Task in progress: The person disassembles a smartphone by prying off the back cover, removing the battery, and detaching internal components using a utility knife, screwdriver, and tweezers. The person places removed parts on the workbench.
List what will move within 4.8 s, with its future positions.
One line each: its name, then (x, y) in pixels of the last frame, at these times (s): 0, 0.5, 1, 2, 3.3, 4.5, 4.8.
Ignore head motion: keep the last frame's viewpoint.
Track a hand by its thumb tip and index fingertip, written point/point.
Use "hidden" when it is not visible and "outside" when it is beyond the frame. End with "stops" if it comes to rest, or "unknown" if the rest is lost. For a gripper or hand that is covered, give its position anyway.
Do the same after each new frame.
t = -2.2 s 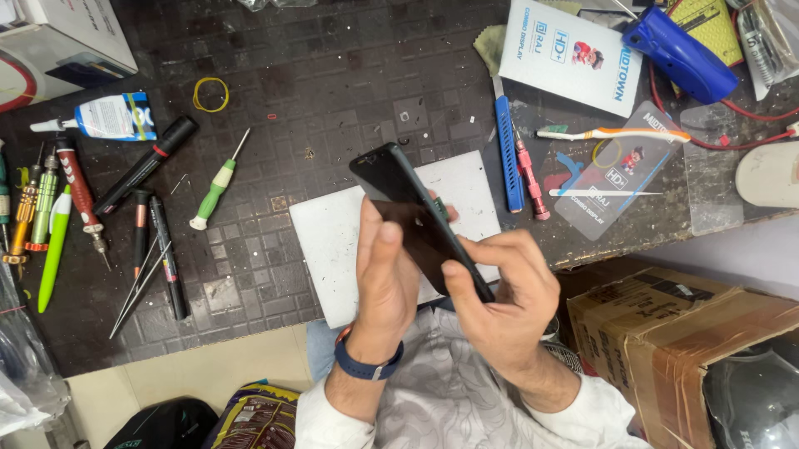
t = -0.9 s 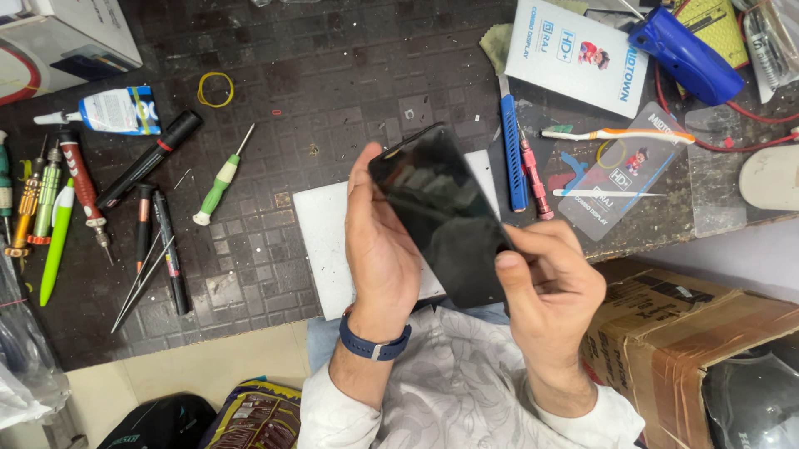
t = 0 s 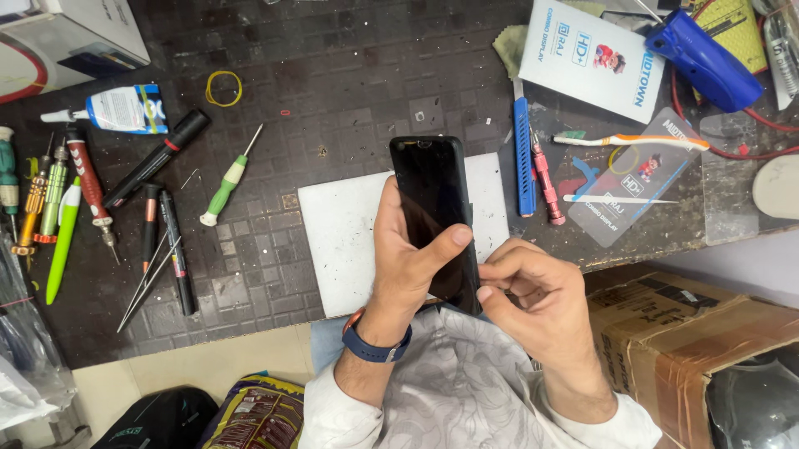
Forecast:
black smartphone: (434, 222) (434, 217) (435, 224) (445, 230) (535, 187) (389, 167) (391, 169)
left hand: (468, 227)/(438, 174) (470, 224)/(440, 173) (464, 230)/(443, 176) (483, 266)/(452, 181) (410, 239)/(402, 179) (377, 126)/(371, 116) (384, 133)/(376, 119)
right hand: (483, 293)/(482, 276) (486, 287)/(481, 260) (476, 255)/(477, 225) (488, 170)/(480, 158) (600, 199)/(647, 184) (436, 257)/(452, 230) (439, 254)/(456, 228)

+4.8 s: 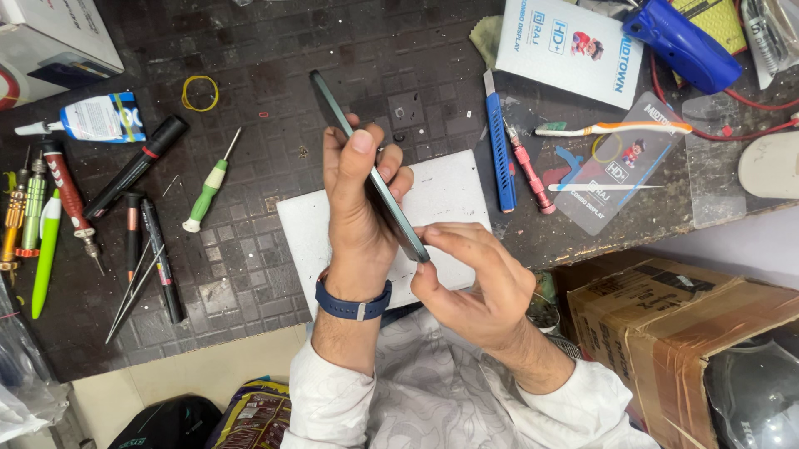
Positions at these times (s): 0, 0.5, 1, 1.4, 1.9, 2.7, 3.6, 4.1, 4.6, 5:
black smartphone: (371, 172) (378, 180) (391, 196) (402, 197) (401, 194) (410, 202) (378, 220) (361, 214) (355, 221) (352, 227)
black phone back frame: hidden hidden hidden hidden hidden hidden (387, 222) (360, 210) (359, 211) (380, 196)
left hand: (362, 136)/(355, 123) (380, 149)/(358, 120) (405, 180)/(367, 124) (450, 210)/(388, 123) (426, 201)/(391, 129) (450, 231)/(395, 128) (381, 242)/(370, 138) (282, 198)/(373, 144) (269, 200)/(360, 130) (270, 192)/(367, 123)
right hand: (424, 255)/(438, 228) (436, 261)/(441, 239) (455, 286)/(440, 232) (458, 276)/(456, 241) (450, 256)/(455, 220) (455, 247)/(466, 239) (426, 264)/(443, 232) (389, 330)/(418, 224) (405, 311)/(432, 206) (449, 296)/(458, 192)

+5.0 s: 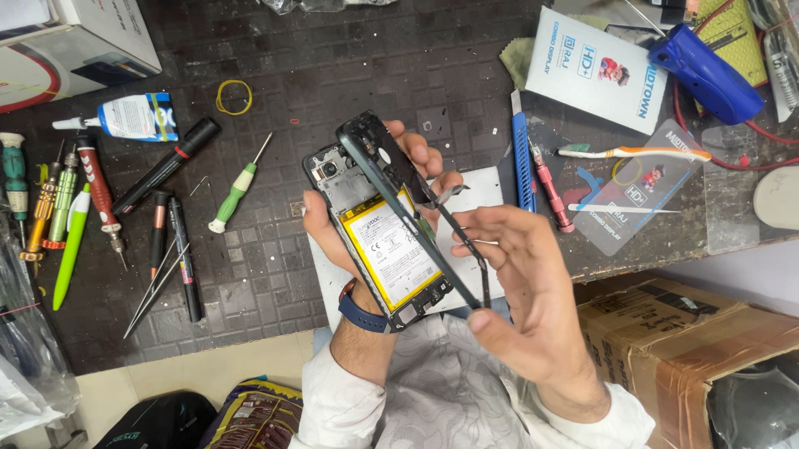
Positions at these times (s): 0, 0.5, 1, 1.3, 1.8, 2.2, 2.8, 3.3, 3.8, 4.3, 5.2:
black smartphone: (377, 237) (360, 223) (355, 224) (358, 223) (363, 226) (362, 225) (368, 232) (403, 234) (400, 233) (378, 227) (387, 226)
black phone back frame: (415, 210) (481, 110) (391, 95) (382, 89) stops
small black camera module: (328, 168) (299, 168) (291, 173) (298, 172) (306, 170) (303, 174) (311, 177) (371, 163) (365, 163) (328, 169) (345, 160)
left hand: (301, 199)/(398, 137) (276, 190)/(359, 119) (266, 196)/(355, 116) (275, 195)/(361, 108) (283, 194)/(371, 108) (282, 193)/(372, 109) (287, 204)/(390, 119) (342, 182)/(410, 163) (337, 181)/(423, 154) (303, 194)/(403, 116) (317, 179)/(388, 147)
right hand: (472, 311)/(485, 209) (541, 209)/(549, 133) (447, 150)/(447, 75) (440, 175)/(436, 149) (409, 222)/(408, 206) (416, 208)/(415, 195) (434, 116)/(436, 101) (404, 176)/(394, 143) (412, 135)/(418, 117) (441, 101)/(430, 76) (416, 182)/(409, 162)

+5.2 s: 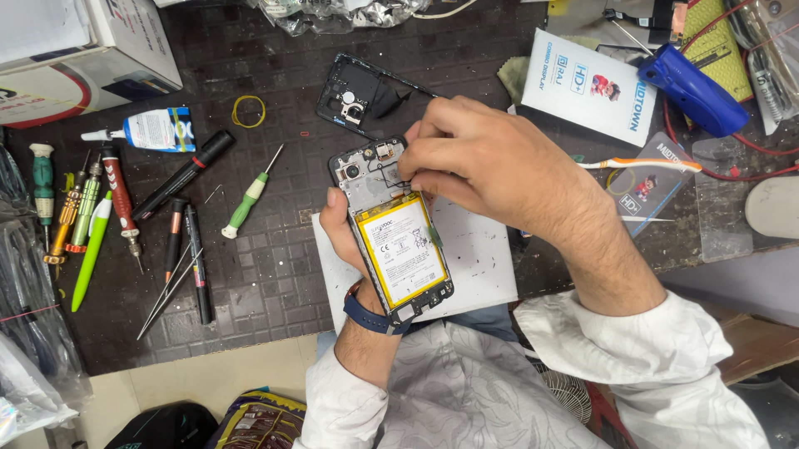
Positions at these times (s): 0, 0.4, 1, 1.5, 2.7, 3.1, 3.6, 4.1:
black smartphone: (391, 233) (392, 227) (395, 226) (396, 229) (436, 227) (498, 230) (431, 243) (431, 253)
small black camera module: (352, 171) (355, 165) (359, 160) (359, 163) (402, 184) (458, 198) (383, 255) (393, 280)
left hand: (325, 188)/(392, 159) (332, 187)/(392, 161) (338, 181)/(399, 161) (329, 173)/(399, 157) (390, 215)/(436, 121) (352, 266)/(323, 160) (368, 286)/(365, 259) (349, 281)/(358, 245)
right hand: (418, 190)/(411, 171) (432, 179)/(413, 169) (434, 180)/(422, 162) (428, 166)/(430, 147) (469, 263)/(457, 235) (527, 263)/(526, 232) (478, 235)/(461, 217) (469, 226)/(454, 216)

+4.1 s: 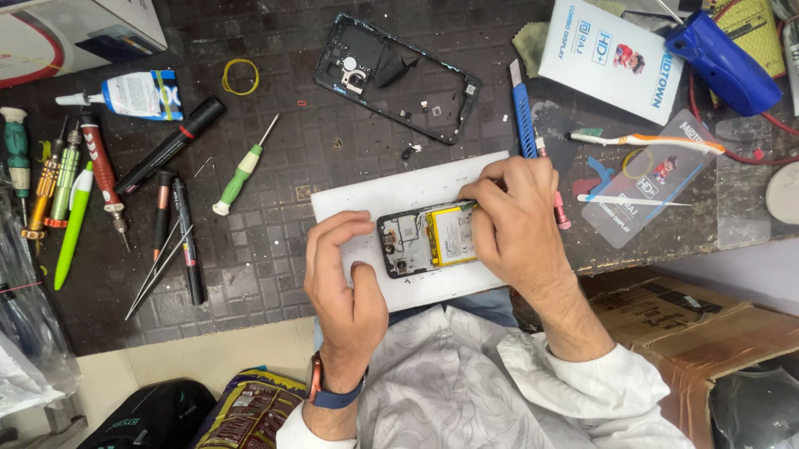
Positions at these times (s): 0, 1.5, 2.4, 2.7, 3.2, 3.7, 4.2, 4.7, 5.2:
blue utility knife: (523, 120) (524, 129) (524, 131) (525, 131) (517, 132) (560, 169) (566, 286) (533, 253) (538, 289)
left hand: (354, 266)/(365, 228) (408, 280)/(402, 248) (413, 272)/(408, 256) (415, 274)/(408, 256) (418, 276)/(409, 256) (408, 280)/(406, 255) (412, 287)/(401, 247) (443, 306)/(415, 266) (464, 329)/(463, 311)
right hand: (485, 209)/(469, 198) (513, 167)/(535, 142) (516, 162)/(531, 143) (516, 162)/(532, 143) (520, 161)/(535, 148) (563, 202)/(565, 194) (589, 290)/(579, 289) (574, 248)/(547, 238) (540, 297)/(539, 272)

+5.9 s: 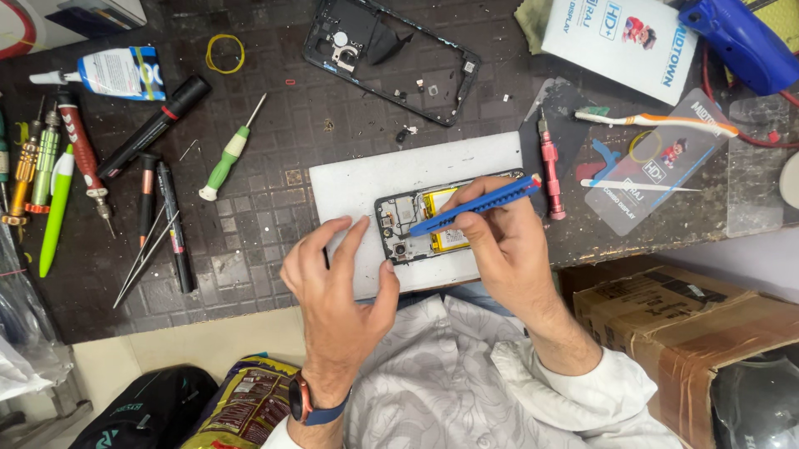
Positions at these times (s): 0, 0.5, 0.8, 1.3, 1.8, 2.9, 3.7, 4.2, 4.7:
blue utility knife: (472, 208) (468, 210) (457, 251) (436, 171) (442, 253) (419, 169) (424, 163) (433, 155) (548, 162)
small black camera module: (399, 249) (399, 249) (399, 249) (399, 249) (399, 249) (399, 249) (398, 251) (394, 252) (352, 208)
left hand: (384, 270)/(363, 223) (384, 267)/(367, 225) (384, 268)/(368, 224) (387, 270)/(370, 226) (392, 273)/(373, 233) (406, 265)/(389, 246) (392, 264)/(391, 250) (387, 263)/(386, 255) (341, 218)/(337, 207)
right hand: (462, 218)/(466, 197) (458, 217)/(459, 198) (437, 256)/(441, 240) (429, 179)/(429, 162) (428, 262)/(428, 243) (414, 174)/(410, 165) (419, 167)/(413, 154) (427, 162)/(421, 146) (545, 160)/(554, 145)

